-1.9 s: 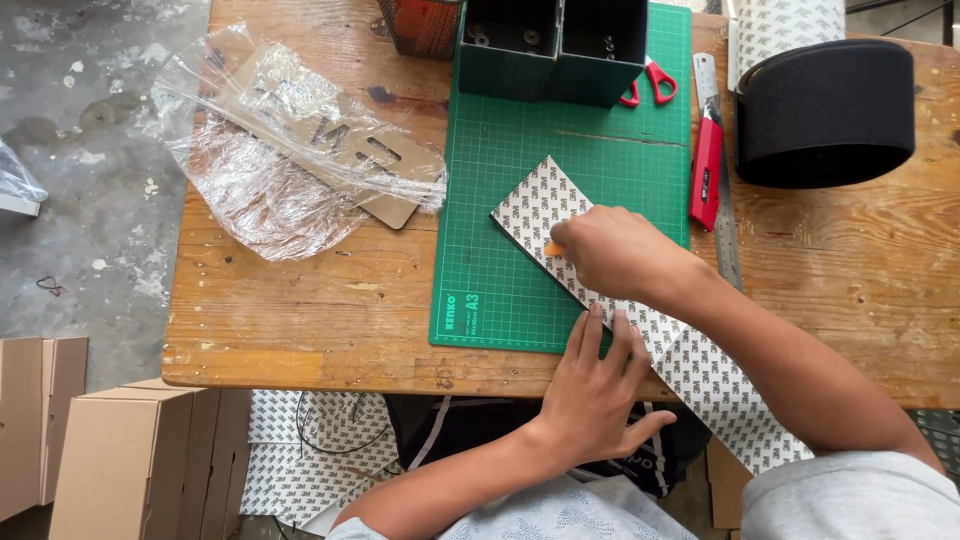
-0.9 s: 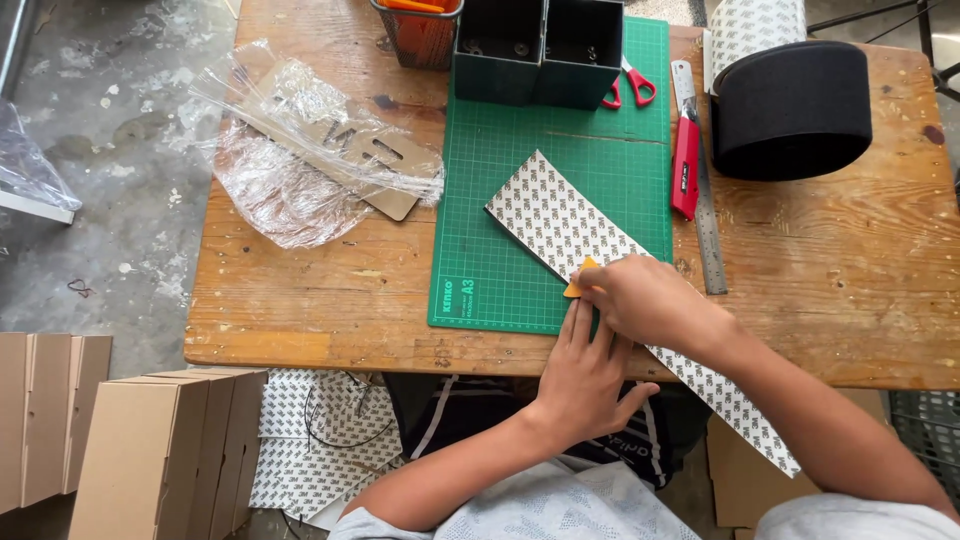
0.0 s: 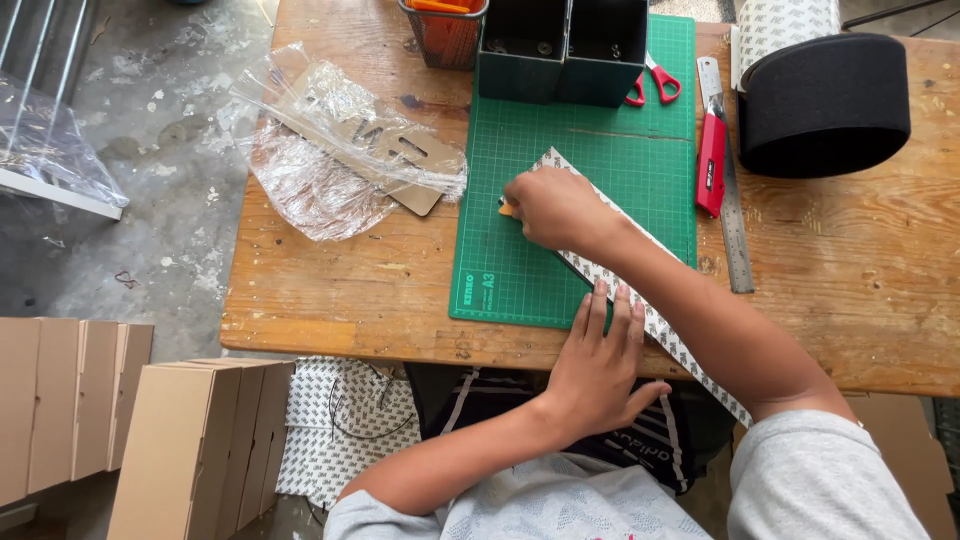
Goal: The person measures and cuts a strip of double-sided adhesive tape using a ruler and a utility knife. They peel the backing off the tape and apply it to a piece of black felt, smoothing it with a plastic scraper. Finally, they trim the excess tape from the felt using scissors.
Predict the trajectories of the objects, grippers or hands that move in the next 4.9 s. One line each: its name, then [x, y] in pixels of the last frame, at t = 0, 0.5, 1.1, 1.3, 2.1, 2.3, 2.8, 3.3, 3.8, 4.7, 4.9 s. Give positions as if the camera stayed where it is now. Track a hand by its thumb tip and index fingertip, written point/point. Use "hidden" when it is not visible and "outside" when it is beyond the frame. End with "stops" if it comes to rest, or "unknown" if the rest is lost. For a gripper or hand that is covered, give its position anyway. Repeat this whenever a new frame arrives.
black felt strip backed with 3M tape: [597, 270] [595, 264] [613, 275] [619, 277] [614, 231] [622, 245] [639, 253] [636, 250] [624, 240] [588, 183] [678, 224]
orange plastic scraper: [507, 208] [566, 234] [555, 229] [530, 222] [629, 260] [666, 303] [701, 243] [743, 288] [684, 175] [637, 142] [637, 142]
left hand: [673, 384]/[640, 303] [667, 373]/[643, 305] [666, 367]/[640, 294] [666, 364]/[640, 293] [624, 277]/[590, 231] [627, 277]/[589, 230] [633, 269]/[629, 224] [642, 272]/[638, 224] [643, 293]/[651, 243] [692, 281]/[654, 256] [702, 206]/[697, 161]
right hand: [520, 212]/[519, 211] [565, 235]/[563, 232] [563, 232]/[556, 238] [539, 233]/[545, 236] [618, 287]/[612, 283] [654, 325]/[647, 323] [681, 267]/[678, 263] [723, 314]/[713, 309] [676, 211]/[662, 183] [695, 298]/[694, 279] [738, 238]/[722, 227]

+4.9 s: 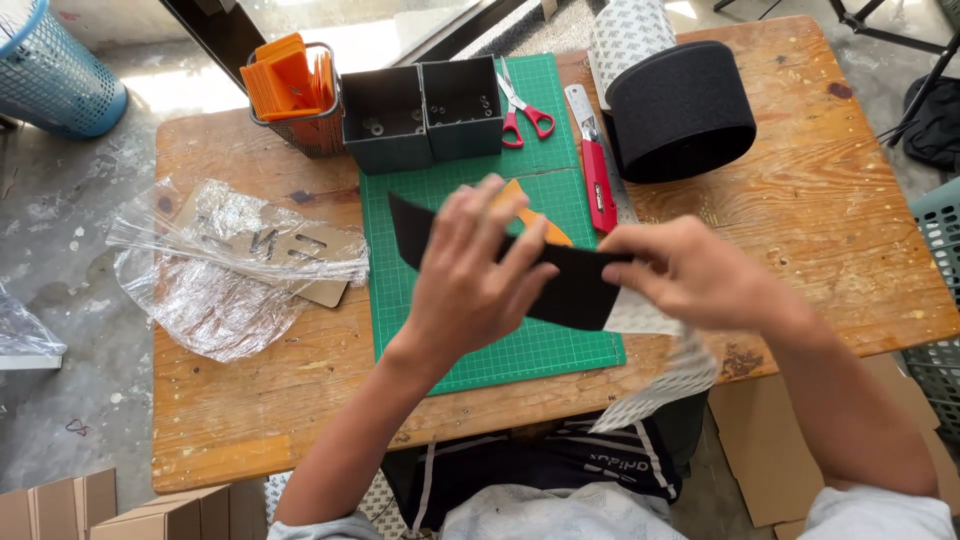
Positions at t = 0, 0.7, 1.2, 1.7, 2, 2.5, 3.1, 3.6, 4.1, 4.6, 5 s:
black felt strip backed with 3M tape: [547, 282] [469, 255] [472, 275] [462, 269] [464, 267] [408, 235] [402, 238] [406, 244] [403, 242] [407, 247] [411, 250]
red-handled scissors: [519, 108] [519, 108] [514, 106] [524, 116] [559, 131] [567, 281] [524, 285] [518, 286] [516, 286] [522, 284] [525, 279]
left hand: [553, 268]/[539, 226] [539, 273]/[555, 304] [542, 295]/[550, 345] [541, 289]/[541, 340] [546, 295]/[544, 341] [479, 236]/[500, 274] [476, 247]/[496, 283] [482, 251]/[499, 296] [479, 245]/[499, 282] [488, 246]/[504, 287] [492, 249]/[509, 286]
right hand: [612, 278]/[595, 270] [535, 208]/[530, 222] [512, 132]/[539, 122] [527, 138]/[548, 137] [574, 152]/[574, 159] [602, 352]/[564, 294] [530, 339]/[531, 306] [525, 335]/[523, 305] [519, 338]/[527, 310] [524, 334]/[529, 308] [526, 329]/[531, 307]

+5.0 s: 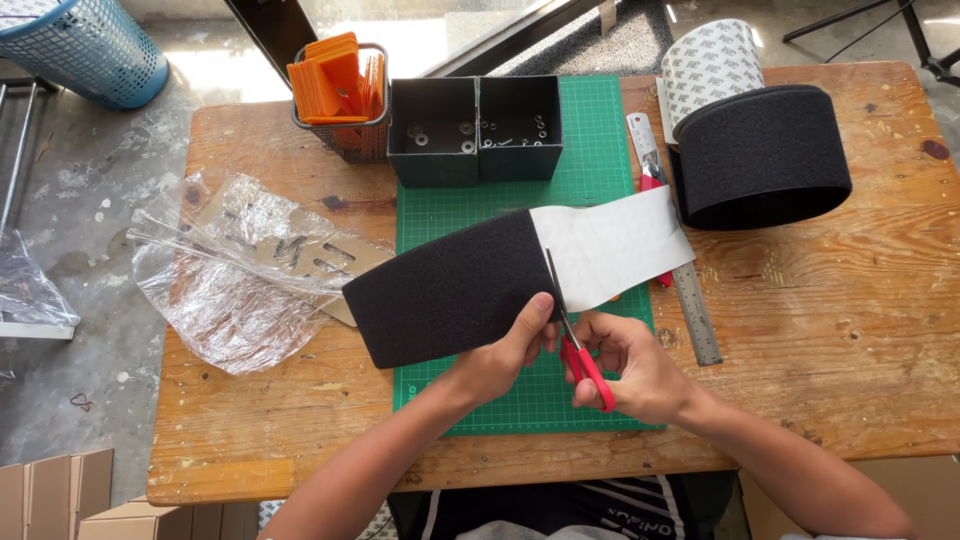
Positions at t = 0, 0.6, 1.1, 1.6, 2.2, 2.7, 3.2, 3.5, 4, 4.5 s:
black felt strip backed with 3M tape: [449, 288] [454, 293] [457, 297] [461, 301] [464, 304] [468, 308] [471, 310] [471, 311] [473, 317] [475, 322]
red-handled scissors: [573, 337] [576, 334] [577, 332] [580, 330] [582, 327] [583, 323] [585, 317] stops
left hand: [539, 298]/[553, 341] [544, 308]/[555, 350] [557, 306]/[563, 351] [559, 308]/[564, 356] [568, 315]/[565, 363] [569, 319]/[562, 368] [571, 324]/[567, 369] [578, 326]/[571, 369] [575, 330]/[569, 371] [604, 338]/[590, 381]
right hand: [570, 397]/[572, 364] [572, 398]/[572, 365] [571, 396]/[569, 360] [572, 388]/[568, 358] [578, 388]/[567, 352] [580, 380]/[566, 341] [584, 376]/[569, 327] [581, 374]/[569, 330] [585, 369]/[576, 327] [589, 370]/[578, 325]

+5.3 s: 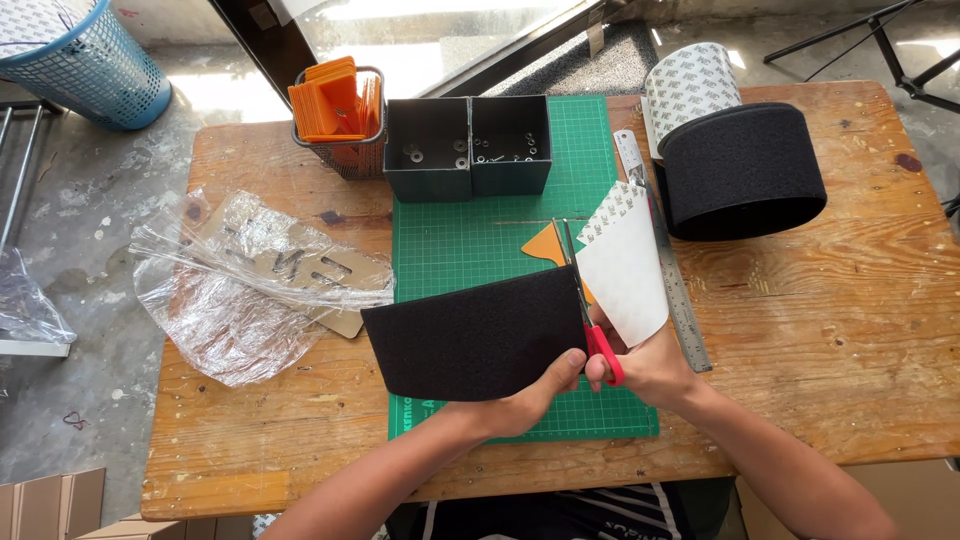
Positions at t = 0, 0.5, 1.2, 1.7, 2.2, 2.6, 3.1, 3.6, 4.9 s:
black felt strip backed with 3M tape: [477, 334] [482, 323] [483, 341] [540, 411] [540, 318] [546, 366] [488, 191] [490, 185] [458, 173]
white 3M tape offcut: [626, 262] [645, 246] [668, 191] [638, 242] [696, 191] [637, 177] [669, 197] [599, 258] [599, 258]
red-handled scissors: [588, 314] [617, 283] [629, 221] [613, 264] [655, 178] [639, 201] [656, 235] [633, 310] [580, 332]
left hand: [595, 345]/[580, 392] [588, 349]/[569, 392] [580, 383]/[553, 396] [531, 300]/[511, 284] [514, 337]/[543, 286] [509, 363]/[555, 331] [477, 344]/[526, 247] [513, 282]/[504, 296] [500, 264]/[499, 277]
right hand: [584, 375]/[582, 346] [676, 303]/[589, 318] [601, 234]/[598, 246] [580, 317]/[590, 271] [635, 216]/[644, 189] [624, 259]/[617, 244] [580, 276]/[604, 260] [626, 341]/[636, 310] [565, 389]/[576, 348]

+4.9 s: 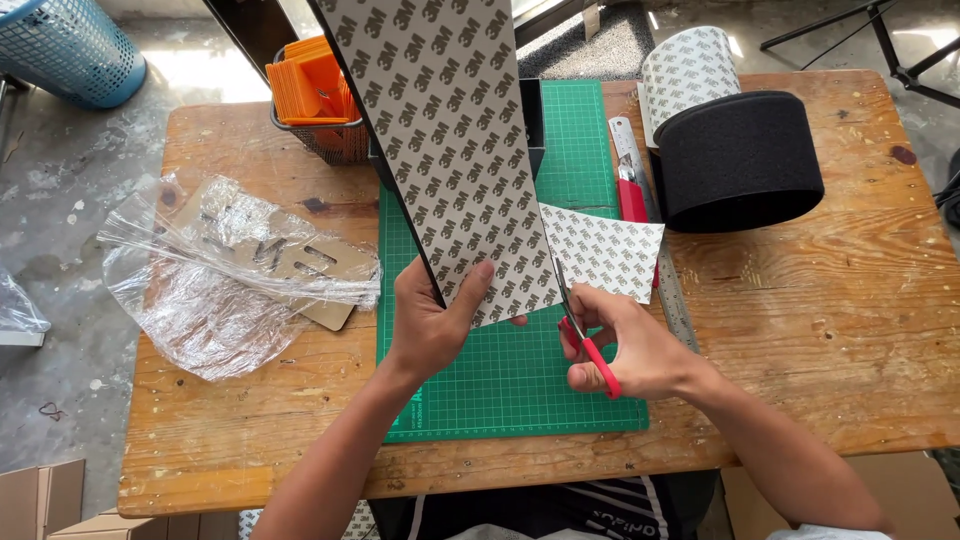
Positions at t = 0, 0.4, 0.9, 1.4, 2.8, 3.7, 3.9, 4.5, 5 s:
black felt strip backed with 3M tape: [450, 158] [453, 160] [445, 158] [438, 158] [444, 165] [455, 165] [467, 168] [474, 172] [480, 175]
left hand: [494, 256]/[493, 269] [490, 256]/[491, 269] [496, 258]/[498, 274] [485, 254]/[492, 266] [488, 258]/[498, 264] [492, 271]/[504, 274] [495, 275]/[510, 276] [501, 281]/[516, 282] [504, 283]/[520, 281]
right hand: [560, 386]/[571, 341] [562, 384]/[568, 344] [570, 384]/[563, 350] [563, 387]/[562, 354] [555, 376]/[567, 350] [555, 370]/[570, 346] [560, 366]/[566, 342] [565, 364]/[565, 338] [569, 365]/[567, 338]

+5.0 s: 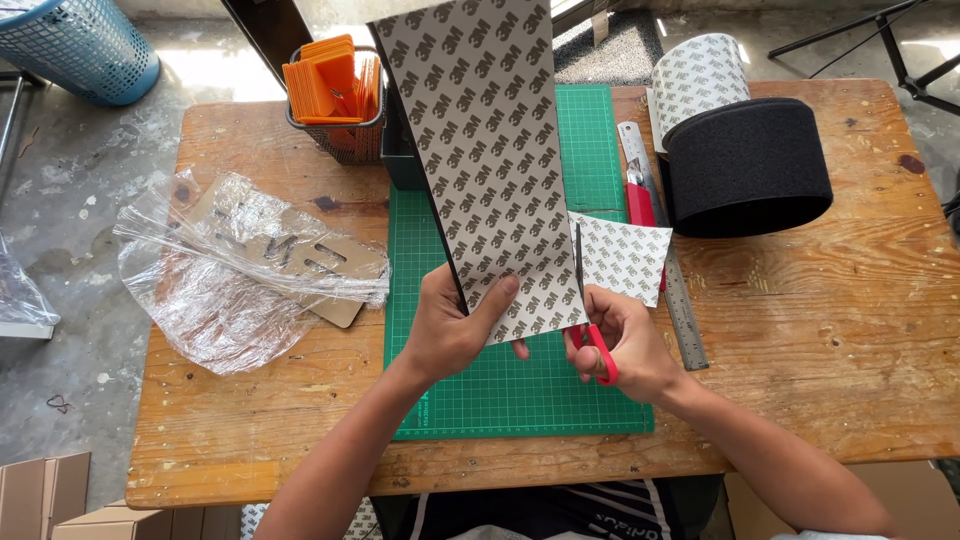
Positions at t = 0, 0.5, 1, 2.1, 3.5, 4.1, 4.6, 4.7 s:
black felt strip backed with 3M tape: [492, 175] [498, 177] [506, 181] [517, 191] [510, 193] [507, 239] [502, 299] [498, 261]
red-handled scissors: [586, 316] [589, 315] [591, 311] [596, 305] [634, 271] [692, 218] [713, 215] [701, 237]
left hand: [514, 283]/[529, 281] [518, 288]/[536, 285] [522, 290]/[540, 287] [529, 300]/[546, 290] [542, 297]/[544, 300] [497, 272]/[485, 241] [503, 287]/[505, 245] [517, 296]/[528, 259]
right hand: [576, 365]/[574, 339] [579, 364]/[576, 337] [583, 361]/[579, 335] [579, 359]/[584, 335] [585, 318]/[600, 287] [644, 254]/[659, 228] [641, 233]/[671, 222] [635, 269]/[649, 239]

